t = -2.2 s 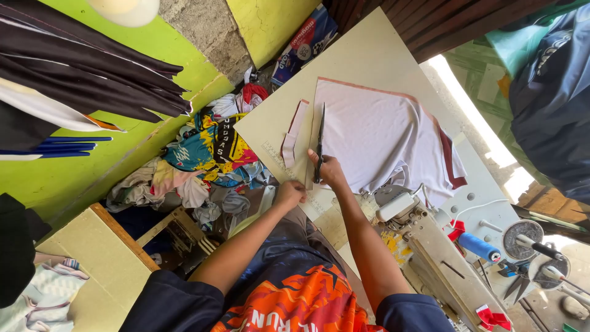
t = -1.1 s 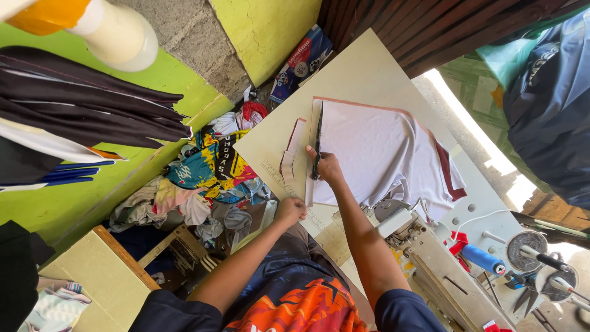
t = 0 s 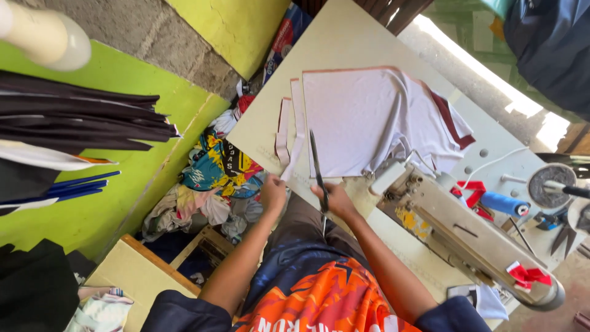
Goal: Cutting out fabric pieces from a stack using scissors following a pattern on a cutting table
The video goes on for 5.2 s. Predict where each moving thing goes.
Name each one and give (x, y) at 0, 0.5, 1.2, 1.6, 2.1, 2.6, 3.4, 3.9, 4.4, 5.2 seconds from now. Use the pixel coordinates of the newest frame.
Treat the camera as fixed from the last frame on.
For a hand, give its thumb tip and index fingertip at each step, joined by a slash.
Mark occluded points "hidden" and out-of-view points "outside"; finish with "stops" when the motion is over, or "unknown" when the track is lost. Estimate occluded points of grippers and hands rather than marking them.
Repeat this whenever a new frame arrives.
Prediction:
black tailor's scissors: (318, 173) (332, 220) (323, 208) (322, 205) (321, 194) (320, 186) (318, 166) (317, 159) (316, 149) (315, 126)
narrow white fabric strip: hidden hidden hidden hidden hidden hidden (314, 155) (313, 150) (312, 144) (314, 142)
left hand: (282, 183)/(281, 181) (299, 180)/(299, 174) (314, 177)/(315, 180) stops
right hand: (311, 188)/(318, 197) (325, 232)/(328, 239) (311, 218)/(319, 228) (311, 214)/(319, 226) (310, 203)/(318, 216) (306, 196)/(314, 207) (307, 174)/(315, 188) (305, 167)/(314, 182) (304, 157)/(315, 173) (300, 131)/(312, 149)

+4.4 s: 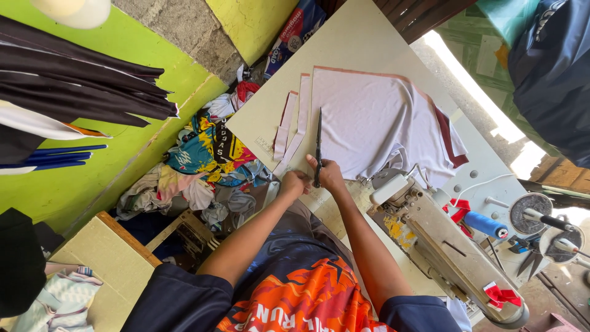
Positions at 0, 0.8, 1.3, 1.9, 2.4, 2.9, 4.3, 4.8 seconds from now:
black tailor's scissors: (318, 149) (320, 126) (320, 119) (320, 107) (323, 124) (330, 222) (321, 199) (322, 188)
narrow white fabric strip: (312, 143) (313, 141) (314, 135) (314, 128) (313, 115) (294, 105) stops
left hand: (309, 178)/(311, 179) (308, 178)/(310, 180) (309, 178)/(311, 181) (309, 178)/(311, 182) (297, 158)/(299, 157) (304, 175)/(302, 177) (315, 174)/(315, 176) (313, 176)/(315, 177)
right hand: (305, 156)/(313, 173) (305, 129)/(314, 148) (306, 122)/(315, 142) (307, 110)/(315, 130) (313, 130)/(318, 150) (325, 227)/(323, 234) (310, 207)/(315, 223) (311, 194)/(316, 207)

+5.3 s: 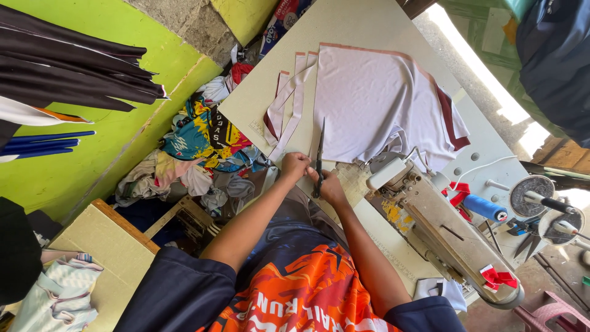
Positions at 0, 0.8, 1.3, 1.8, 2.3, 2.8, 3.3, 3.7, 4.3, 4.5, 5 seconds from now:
black tailor's scissors: (319, 160) (320, 160) (321, 141) (322, 131) (321, 124) (322, 111) (324, 100) (325, 91) (325, 83) (326, 93) (347, 229)
white fabric strip with maroon edge: (274, 111) (274, 111) (274, 111) (274, 111) (274, 111) (274, 111) (274, 111) (274, 111) (274, 111) (274, 111) (279, 97)
narrow white fabric strip: hidden hidden (314, 134) (314, 131) (315, 126) (316, 121) (315, 113) (316, 110) (315, 111) (315, 111) (313, 121)
left hand: (307, 160)/(310, 161) (308, 160)/(310, 161) (307, 162)/(312, 164) (308, 162)/(311, 161) (308, 160)/(310, 160) (309, 160)/(311, 161) (308, 161)/(311, 163) (307, 162)/(310, 165) (307, 162)/(310, 166) (306, 161)/(309, 165) (309, 133)/(285, 109)
right hand: (307, 168)/(312, 182) (308, 168)/(313, 184) (306, 148)/(314, 164) (309, 136)/(316, 154) (308, 127)/(315, 148) (310, 115)/(316, 136) (311, 102)/(318, 123) (309, 94)/(317, 115) (310, 86)/(317, 109) (312, 94)/(317, 117) (339, 242)/(344, 251)

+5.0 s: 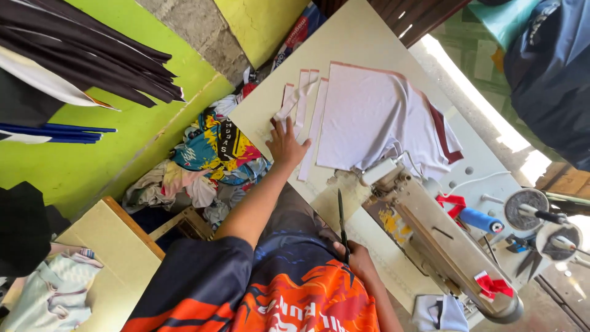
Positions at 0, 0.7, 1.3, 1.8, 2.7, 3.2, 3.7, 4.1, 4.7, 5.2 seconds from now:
black tailor's scissors: (343, 231) (357, 264) (341, 240) (329, 223) (337, 217) (320, 214) (328, 227) (337, 233) (321, 221) (302, 194)
white fabric panel with maroon trim: (383, 119) (383, 119) (376, 122) (360, 127) (358, 108) (359, 111) (360, 108) (363, 110) (366, 114) (369, 115)
white fabric strip with maroon edge: (284, 107) (391, 235) (374, 216) stops
narrow white fabric strip: (301, 111) (392, 236) hidden hidden hidden hidden hidden hidden hidden hidden
narrow white fabric strip: (294, 100) (392, 237) hidden hidden hidden hidden hidden hidden hidden hidden
narrow white fabric strip: (314, 129) (393, 238) hidden hidden hidden hidden hidden hidden hidden hidden
left hand: (310, 140)/(289, 118) (390, 236)/(389, 232) (316, 159)/(321, 140) (348, 133)/(359, 123) (380, 146)/(397, 137) (292, 155)/(289, 153) (374, 134)/(381, 119) (396, 136)/(402, 118) (285, 155)/(283, 153) (293, 152)/(294, 160)
right hand: (334, 242)/(339, 254) (346, 272)/(350, 276) (331, 252)/(334, 254) (315, 233)/(323, 243) (326, 224)/(335, 239) (312, 217)/(316, 229) (321, 236)/(326, 246) (328, 243)/(328, 251) (312, 232)/(317, 245) (294, 198)/(294, 210)

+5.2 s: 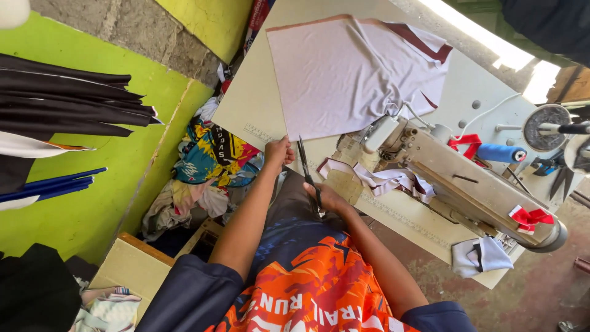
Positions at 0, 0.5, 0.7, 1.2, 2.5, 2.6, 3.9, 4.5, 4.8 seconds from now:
black tailor's scissors: (308, 177) (304, 169) (303, 166) (300, 164) (295, 136) (295, 137) (289, 106) (285, 94) (285, 91)
narrow white fabric strip: hidden hidden hidden hidden (288, 123) (288, 124) (285, 107) (283, 100) (283, 96)
right hand: (301, 184)/(305, 195) (296, 178)/(305, 189) (293, 176)/(304, 188) (289, 176)/(301, 189) (282, 147)/(294, 161) (284, 150)/(292, 159) (277, 114)/(291, 132) (272, 101)/(286, 121) (273, 99)/(287, 117)

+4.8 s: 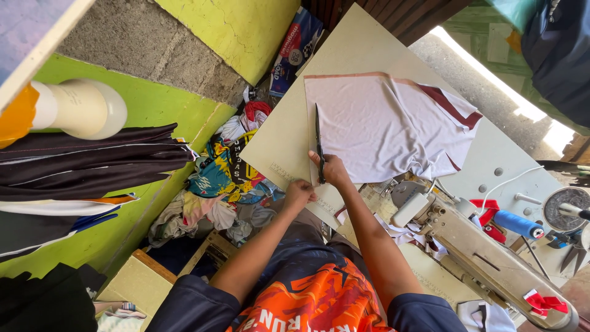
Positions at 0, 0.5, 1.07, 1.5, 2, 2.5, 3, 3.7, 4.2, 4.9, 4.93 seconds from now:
black tailor's scissors: (319, 146) (318, 131) (319, 122) (317, 116) (330, 164) (367, 245) (342, 228) (332, 212) (331, 210) (329, 198) (329, 198)
narrow white fabric strip: (313, 143) (312, 136) (312, 139) (311, 136) (313, 151) (373, 216) stops
left hand: (313, 187)/(315, 189) (313, 188)/(315, 189) (313, 188)/(315, 191) (313, 188)/(316, 192) (317, 204)/(317, 206) (376, 242)/(378, 238) (318, 181)/(318, 185) stops
right hand: (307, 152)/(316, 169) (305, 137)/(316, 156) (305, 128)/(316, 145) (303, 123)/(315, 140) (318, 180)/(324, 191) (352, 270)/(371, 273) (336, 237)/(341, 255) (321, 223)/(328, 234) (319, 218)/(327, 230) (318, 206)/(327, 220) (318, 206)/(327, 220)

